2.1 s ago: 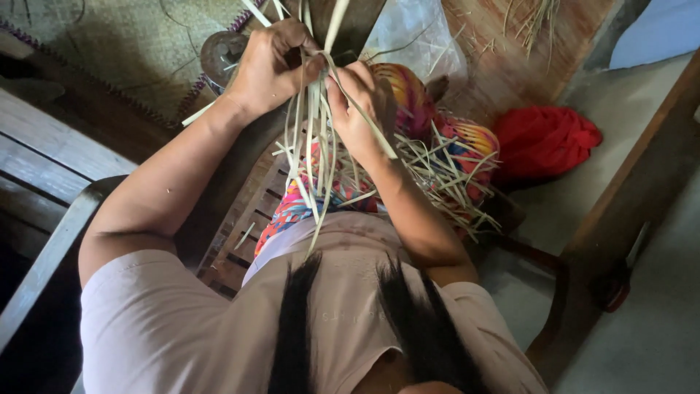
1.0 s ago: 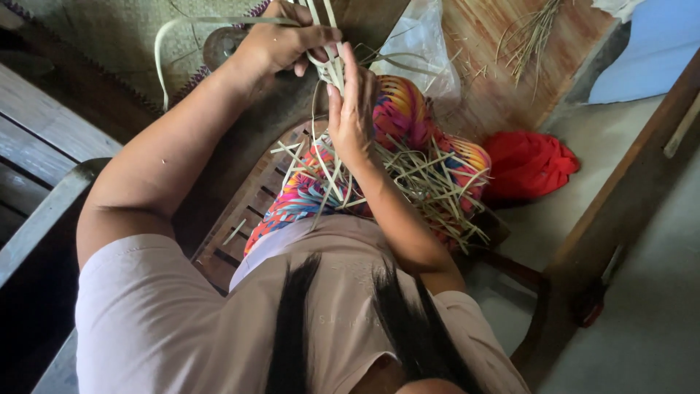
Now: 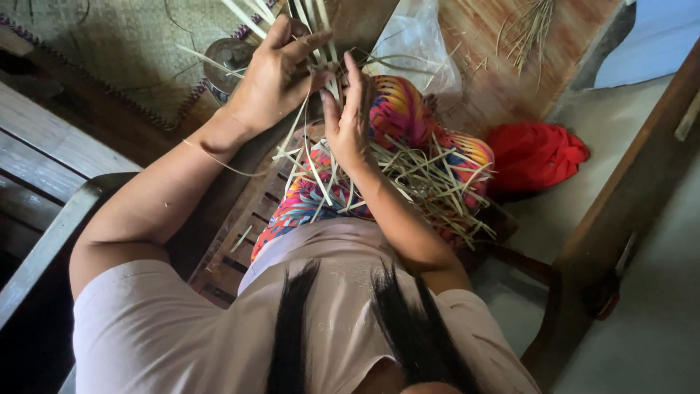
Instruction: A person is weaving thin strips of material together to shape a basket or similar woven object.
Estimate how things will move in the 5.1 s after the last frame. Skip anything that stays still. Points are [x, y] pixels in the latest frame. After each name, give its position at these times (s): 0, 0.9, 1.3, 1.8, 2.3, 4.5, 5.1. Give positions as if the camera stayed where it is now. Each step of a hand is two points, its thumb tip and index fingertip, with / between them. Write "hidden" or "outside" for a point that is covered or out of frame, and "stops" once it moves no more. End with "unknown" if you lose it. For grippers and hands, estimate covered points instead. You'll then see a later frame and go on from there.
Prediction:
woven bundle of pale leaf strips: [328, 72] [319, 73] [321, 72] [315, 66] [325, 70] [396, 180] [400, 194]
left hand: [324, 75]/[329, 36] [291, 63]/[290, 59] [311, 74]/[305, 58] [287, 60]/[299, 53] [316, 99]/[316, 78] [419, 131]/[430, 115] [422, 169]/[431, 177]
right hand: [323, 94]/[347, 58] [314, 91]/[344, 52] [312, 94]/[341, 52] [324, 98]/[332, 78] [334, 92]/[330, 76] [393, 223]/[405, 185] [380, 241]/[406, 206]

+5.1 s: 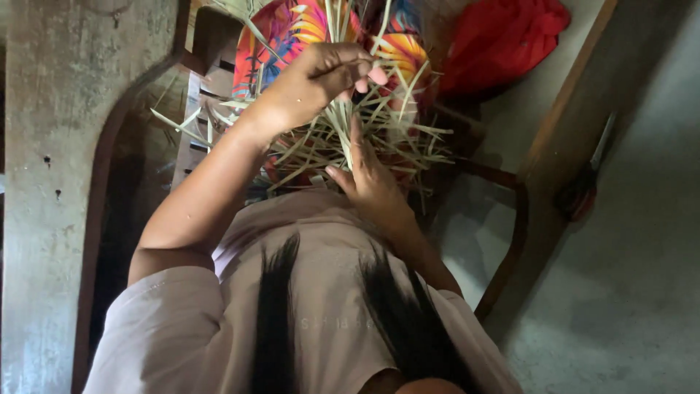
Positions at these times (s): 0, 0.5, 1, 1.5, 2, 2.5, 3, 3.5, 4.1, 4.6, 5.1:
woven bundle of pale leaf strips: [342, 112] [342, 116] [342, 105] [327, 98] [327, 98] [327, 98] [327, 98] [327, 98] [327, 98] [327, 98] [322, 80]
single long pale leaf strip: [382, 31] [462, 56] [458, 71] [369, 58] [409, 51] [413, 33] [440, 10] outside outside hidden hidden
left hand: [363, 74]/[378, 83] [367, 116]/[374, 108] [365, 94]/[376, 83] [328, 52]/[344, 45] [343, 46]/[359, 50] [385, 71]/[399, 71] [436, 39]/outside outside [415, 41]/[443, 46] outside/[316, 26] [306, 75]/[306, 69]
right hand: [330, 171]/[354, 122] [388, 130]/[396, 91] [543, 56]/[530, 50] [419, 62]/[410, 63] outside/[478, 8] unknown

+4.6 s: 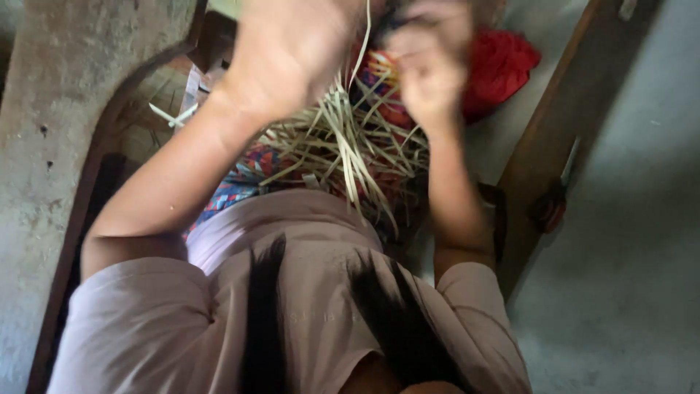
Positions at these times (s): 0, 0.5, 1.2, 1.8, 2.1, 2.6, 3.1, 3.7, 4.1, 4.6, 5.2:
woven bundle of pale leaf strips: [331, 93] [331, 82] [340, 75] [343, 69] [344, 73] [343, 75] [343, 71] [322, 65] stops
left hand: [366, 4]/[337, 27] [314, 78]/[315, 71] [322, 81]/[323, 65] [324, 75]/[324, 67] [327, 79]/[330, 71] [329, 76]/[326, 70] [328, 76]/[329, 67] [317, 74]/[315, 68] [316, 76]/[312, 55] [316, 72]/[309, 59] [318, 78]/[321, 61]
right hand: [402, 53]/[395, 43] [343, 80]/[342, 77] [352, 75]/[352, 73] [354, 73]/[355, 74] [355, 79]/[357, 78] [353, 82]/[357, 79] [353, 78]/[358, 75] [328, 70]/[332, 68] [334, 72]/[329, 68] [324, 80]/[325, 67] [325, 77]/[327, 64]

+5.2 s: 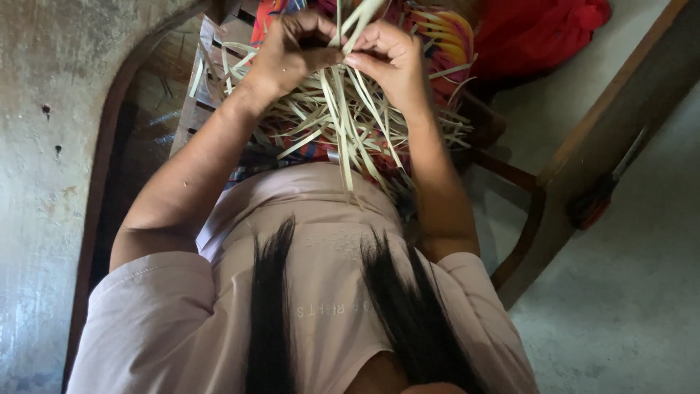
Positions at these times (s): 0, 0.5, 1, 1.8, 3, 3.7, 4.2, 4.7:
woven bundle of pale leaf strips: [340, 53] [335, 53] [338, 56] [338, 57] [330, 57] stops
left hand: [339, 61]/[343, 43] [335, 53]/[332, 49] [339, 65]/[338, 62] [336, 67]/[338, 61] [322, 60]/[331, 51] [324, 64]/[326, 54] [324, 67]/[322, 48] [312, 63]/[320, 53]
right hand: [347, 62]/[350, 48] [354, 63]/[342, 54] [357, 64]/[354, 55] [346, 75]/[349, 63] [337, 67]/[337, 58] [328, 67]/[333, 59] stops

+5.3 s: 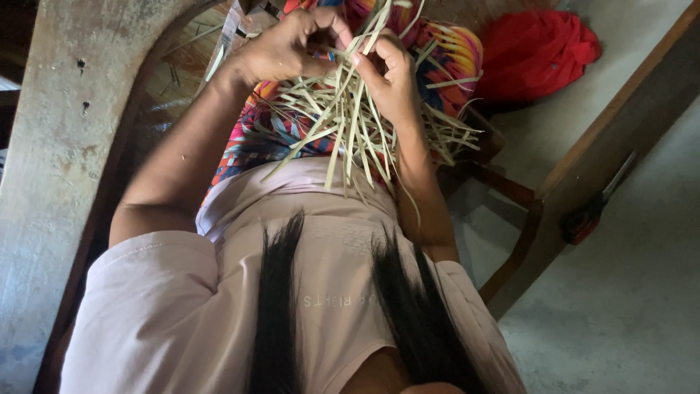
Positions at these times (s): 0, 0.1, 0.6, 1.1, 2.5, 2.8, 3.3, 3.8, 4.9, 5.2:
woven bundle of pale leaf strips: [354, 55] [353, 54] [349, 55] [347, 54] [334, 50] [336, 49] [336, 51] [339, 51] [345, 57] [375, 53]
left hand: [327, 71]/[345, 51] [334, 70]/[344, 49] [332, 55]/[342, 49] [335, 56]/[345, 46] [330, 24]/[325, 26] [327, 36]/[330, 35] [319, 45]/[317, 42] [328, 75]/[334, 50] [362, 124]/[359, 68] [339, 90]/[347, 69]
right hand: [353, 58]/[357, 55] [353, 57]/[357, 54] [351, 60]/[358, 59] [352, 56]/[360, 57] [329, 55]/[335, 36] [329, 52]/[332, 41] [330, 58]/[327, 41] [339, 49]/[335, 42] [355, 54]/[353, 49] [392, 43]/[389, 38]

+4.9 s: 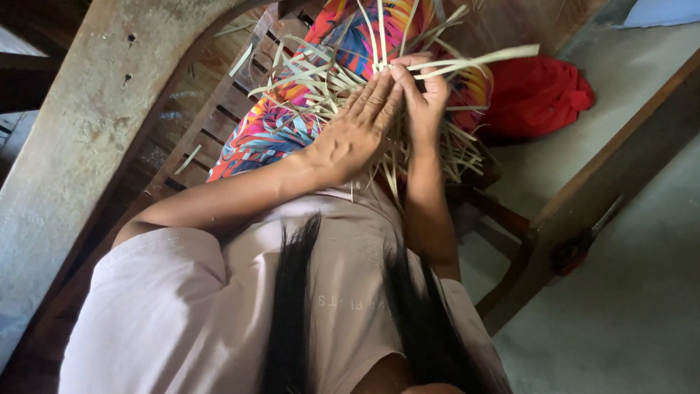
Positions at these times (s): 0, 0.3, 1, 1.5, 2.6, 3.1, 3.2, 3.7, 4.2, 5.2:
woven bundle of pale leaf strips: [386, 72] [414, 73] [397, 75] [385, 73] [396, 73] [407, 75] [406, 73] [400, 70] [406, 75] [395, 72]
left hand: [390, 137]/[398, 85] [385, 102]/[395, 84] [387, 53]/[401, 50] [366, 55]/[394, 44] [405, 63]/[415, 54] [410, 74]/[414, 56] [405, 75]/[416, 65] [403, 68]/[412, 56] [404, 77]/[412, 65] [398, 71]/[402, 58]
right hand: [396, 71]/[395, 67] [433, 67]/[430, 62] [406, 78]/[408, 72] [393, 72]/[392, 68] [391, 82]/[406, 41] [413, 90]/[420, 84] [412, 87]/[419, 83] [394, 106]/[406, 73] [391, 125]/[399, 97] [505, 177]/[509, 170]

